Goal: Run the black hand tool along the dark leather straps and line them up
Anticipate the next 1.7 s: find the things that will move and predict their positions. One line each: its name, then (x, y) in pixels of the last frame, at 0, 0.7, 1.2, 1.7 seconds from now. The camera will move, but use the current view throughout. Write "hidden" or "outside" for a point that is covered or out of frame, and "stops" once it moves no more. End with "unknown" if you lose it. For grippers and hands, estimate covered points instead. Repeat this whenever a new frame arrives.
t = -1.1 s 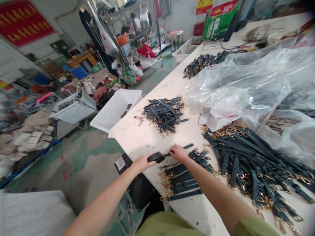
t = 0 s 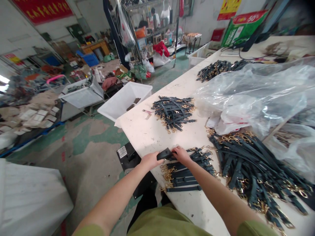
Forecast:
black hand tool: (164, 155) (166, 154) (160, 155) (154, 156)

